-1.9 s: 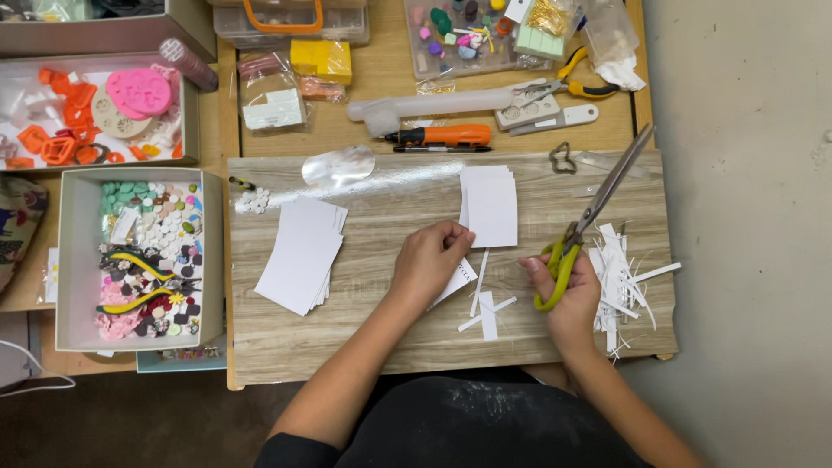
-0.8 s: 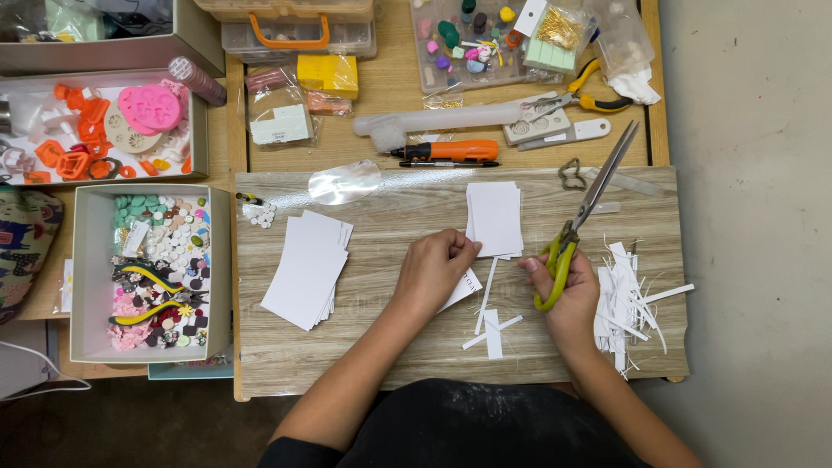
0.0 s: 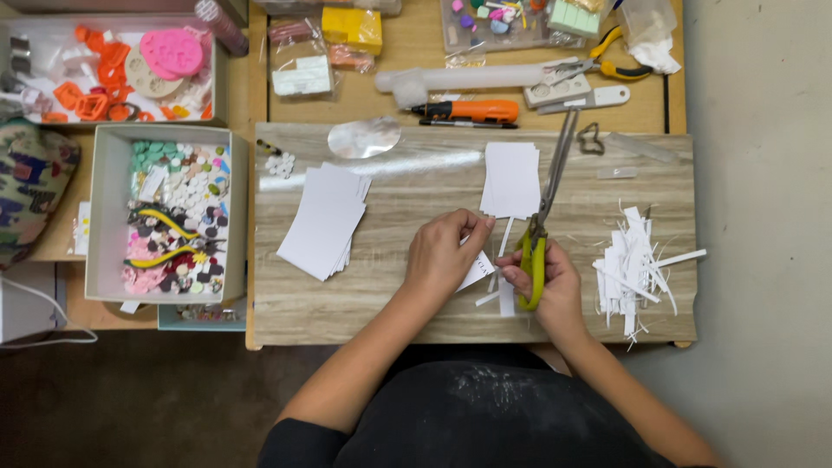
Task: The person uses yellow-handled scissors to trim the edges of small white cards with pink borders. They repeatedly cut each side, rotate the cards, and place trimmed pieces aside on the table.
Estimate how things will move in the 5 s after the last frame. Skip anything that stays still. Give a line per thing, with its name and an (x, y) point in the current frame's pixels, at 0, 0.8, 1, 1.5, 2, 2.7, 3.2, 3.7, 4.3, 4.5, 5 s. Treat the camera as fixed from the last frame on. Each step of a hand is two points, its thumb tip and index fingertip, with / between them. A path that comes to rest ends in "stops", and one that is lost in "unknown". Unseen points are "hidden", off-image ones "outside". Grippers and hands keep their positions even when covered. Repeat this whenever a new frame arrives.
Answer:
yellow-handled scissors: (539, 224) (496, 258) (498, 258) (490, 255) (455, 235) (446, 228) (445, 231) (445, 230) (456, 217) (462, 217) (476, 218)
small white card with black text: (478, 270) (446, 313) (443, 306) (433, 301) (407, 287) (400, 280) (400, 281) (400, 280) (422, 260) hidden hidden
white card with pink border: (324, 214) (324, 214) (324, 214) (324, 214) (324, 214) (330, 218) (332, 217) (335, 226) (382, 249) (409, 243) (422, 247)
left hand: (490, 221)/(477, 236) (437, 274)/(444, 284) (424, 282)/(434, 282) (427, 301)/(419, 281) (341, 264)/(314, 245) (343, 249)/(284, 218) (342, 250)/(287, 218) (343, 254)/(284, 222) (384, 280)/(326, 235) (394, 292)/(342, 235) (408, 294)/(359, 239)
right hand: (504, 268)/(520, 253) (468, 302)/(484, 291) (467, 299)/(487, 288) (454, 295)/(475, 283) (426, 281)/(444, 268) (417, 276)/(435, 263) (417, 277)/(435, 265) (416, 276)/(434, 263) (419, 259)/(437, 251) (426, 257)/(442, 249) (437, 259)/(453, 252)

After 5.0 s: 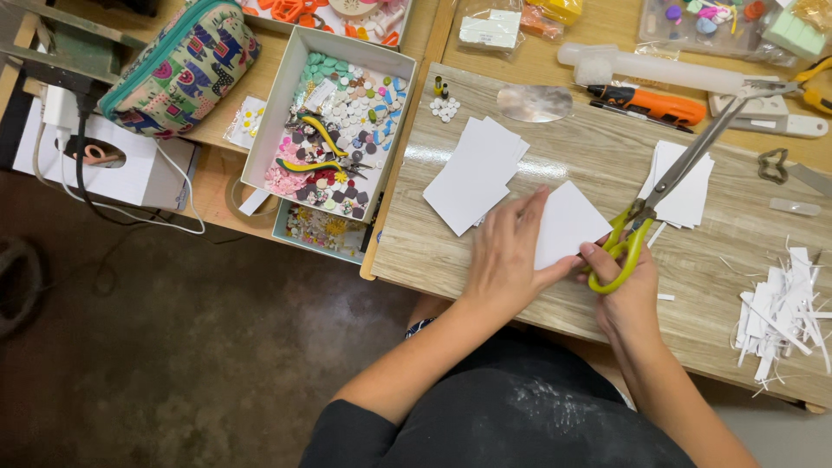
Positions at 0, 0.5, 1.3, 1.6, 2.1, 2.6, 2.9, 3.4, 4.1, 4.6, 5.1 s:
yellow-handled scissors: (642, 209) (651, 217) (668, 219) (696, 238) (763, 263) (776, 276) (777, 274) (779, 269) (741, 250) (686, 319) (658, 349)
small white card with black text: hidden hidden (582, 240) (609, 254) (668, 271) (675, 278) (676, 280) (678, 280) (644, 263) (673, 241) (671, 267)
white card with pink border: (567, 226) (572, 226) (588, 237) (609, 250) (662, 266) (666, 273) (666, 274) (676, 276) (642, 258) (666, 231) (665, 253)
left hand: (575, 260)/(544, 191) (566, 250)/(570, 242) (580, 241)/(562, 230) (612, 254)/(591, 235) (687, 279)/(659, 255) (674, 271)/(658, 268) (676, 276)/(661, 269) (689, 288)/(668, 266) (662, 271)/(642, 247) (681, 238)/(668, 230) (686, 270)/(672, 244)
right hand: (583, 241)/(599, 240) (588, 242)/(603, 245) (603, 246)/(627, 243) (627, 262)/(653, 257) (687, 282)/(711, 280) (699, 292)/(727, 290) (700, 293)/(730, 288) (690, 286)/(721, 283) (671, 276)/(688, 271) (656, 370)/(642, 338) (625, 394)/(627, 364)

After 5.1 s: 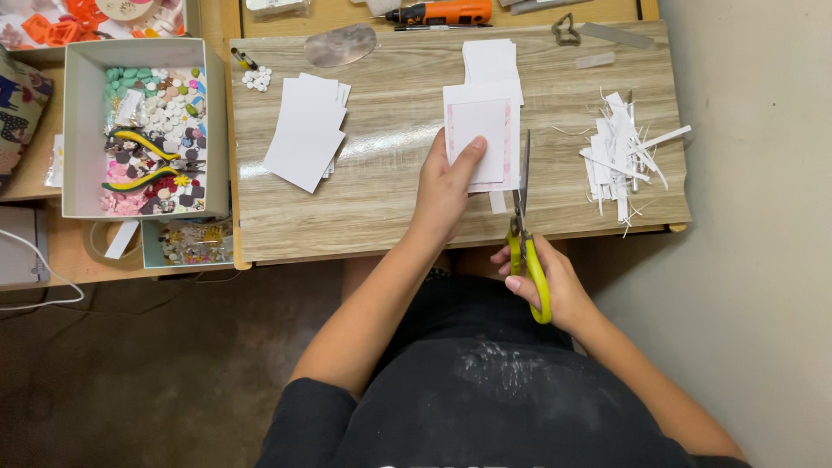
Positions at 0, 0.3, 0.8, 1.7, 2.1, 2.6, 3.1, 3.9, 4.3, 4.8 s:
yellow-handled scissors: (521, 227) (516, 232) (512, 244) (507, 252) (504, 238) (513, 205) (512, 191) stops
small white card with black text: (478, 140) (471, 147) (473, 162) (470, 172) (464, 154) (469, 108) (468, 90) (468, 93) (465, 93) (474, 104)
white card with pink border: (482, 135) (475, 142) (475, 157) (472, 167) (466, 149) (471, 103) (470, 85) (470, 88) (467, 89) (475, 99)
left hand: (483, 136)/(476, 122) (477, 143)/(470, 131) (477, 159)/(472, 152) (473, 169)/(468, 162) (468, 148)/(462, 144) (473, 97)/(468, 99) (473, 81)/(467, 81) (471, 86)/(464, 87) (468, 85)/(462, 87) (475, 99)/(469, 102)
right hand: (505, 278)/(506, 254) (499, 282)/(503, 257) (492, 289)/(498, 261) (491, 301)/(496, 270) (487, 288)/(492, 260) (494, 255)/(499, 232) (495, 235)/(503, 220) (498, 230)/(507, 233) (494, 225)/(504, 233) (497, 218)/(504, 222)

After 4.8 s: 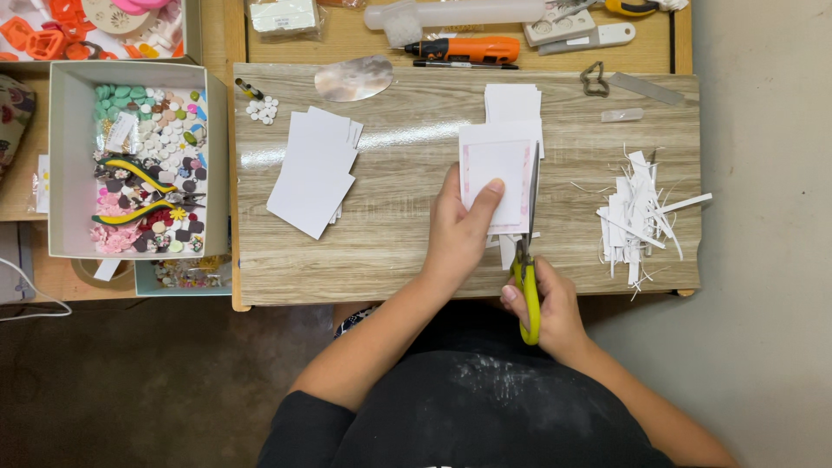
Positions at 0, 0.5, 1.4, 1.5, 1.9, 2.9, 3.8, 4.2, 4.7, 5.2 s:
yellow-handled scissors: (525, 251) (523, 250) (524, 247) (524, 247) (524, 244) (525, 249) (523, 262) (533, 264) (557, 235) (574, 176)
small white card with black text: (495, 182) (493, 187) (493, 199) (493, 199) (494, 199) (492, 210) (492, 223) (502, 238) (489, 233) (487, 243)
white card with pink border: (498, 177) (495, 182) (495, 193) (495, 193) (496, 194) (495, 205) (492, 218) (502, 233) (493, 228) (492, 242)
left hand: (498, 181)/(490, 176) (495, 185)/(487, 183) (494, 198)/(487, 195) (495, 198)/(488, 194) (496, 197)/(489, 195) (495, 209)/(488, 203) (494, 220)/(490, 209) (503, 237)/(498, 228) (490, 232)/(481, 224) (485, 247)/(477, 227)
right hand: (506, 283)/(513, 284) (505, 282)/(513, 284) (506, 279)/(513, 281) (505, 278)/(513, 282) (503, 276)/(510, 284) (501, 278)/(509, 287) (501, 293)/(511, 296) (508, 291)/(514, 296) (533, 265)/(539, 263) (507, 234)/(525, 220)

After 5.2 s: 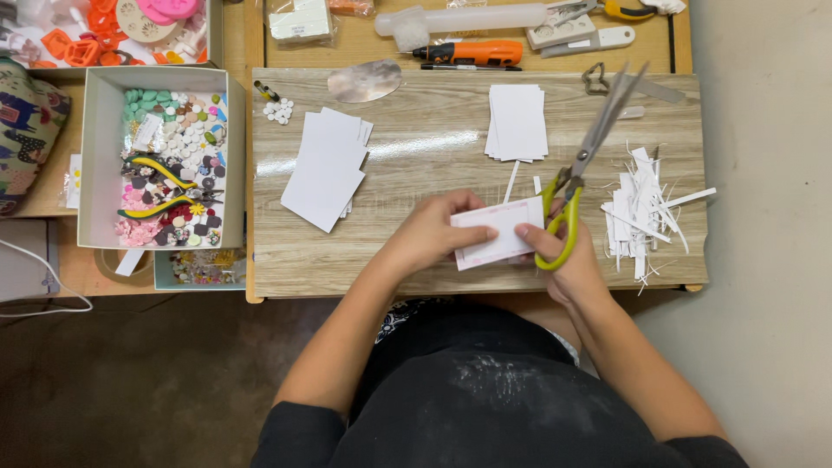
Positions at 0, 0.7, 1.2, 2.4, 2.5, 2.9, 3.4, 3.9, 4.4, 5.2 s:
yellow-handled scissors: (578, 168) (595, 163) (534, 223) (522, 234) (523, 234) (523, 239) (523, 239) (523, 236) (521, 231) (520, 228)
small white card with black text: (494, 234) (494, 208) (468, 153) (479, 167) (479, 167) (480, 173) (481, 174) (481, 174) (479, 168) (479, 168)
white card with pink border: (499, 233) (498, 210) (472, 153) (481, 167) (482, 167) (483, 173) (483, 174) (484, 174) (480, 168) (478, 168)
left hand: (492, 237)/(485, 218) (505, 213)/(499, 206) (479, 160)/(473, 145) (491, 170)/(483, 156) stops
right hand: (514, 225)/(531, 213) (510, 203)/(533, 197) (510, 284)/(507, 249) (497, 288)/(506, 256) (496, 287)/(506, 256) (500, 291)/(509, 266) (503, 281)/(512, 270) (505, 279)/(511, 273) (504, 270)/(509, 271) (501, 266)/(509, 274)

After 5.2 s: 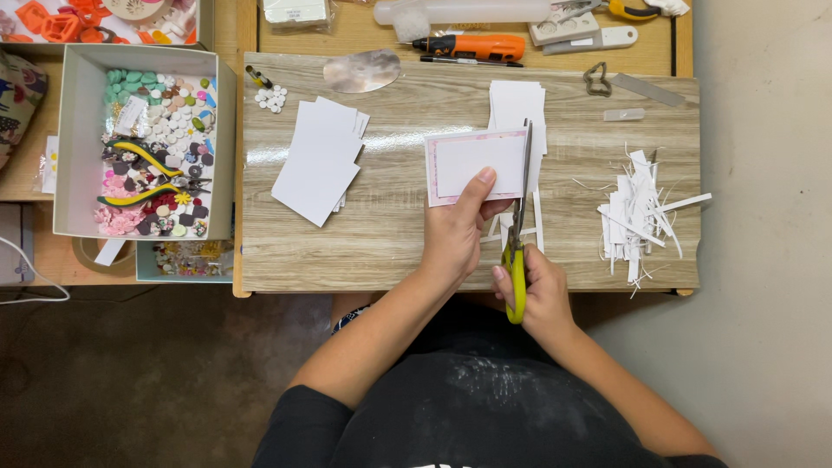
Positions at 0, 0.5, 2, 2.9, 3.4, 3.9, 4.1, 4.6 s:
yellow-handled scissors: (517, 229) (521, 229) (569, 177) (568, 181) (509, 242) (511, 244) stops
small white card with black text: (480, 166) (483, 175) (489, 208) (487, 203) (464, 163) (471, 168) (471, 168) (475, 177)
white card with pink border: (478, 166) (479, 177) (489, 204) (489, 200) (464, 159) (471, 164) (471, 164) (475, 173)
left hand: (490, 171)/(484, 158) (494, 180)/(485, 167) (499, 207)/(484, 198) (495, 197)/(484, 182) (464, 155)/(463, 145) (478, 160)/(478, 144) (481, 160)/(481, 145) (479, 166)/(480, 152)
right hand: (497, 266)/(505, 275) (500, 267)/(508, 273) (508, 224)/(527, 214) (516, 230)/(531, 216) (494, 301)/(493, 264) (493, 301)/(497, 262) (495, 299)/(498, 264) (494, 303)/(499, 276)

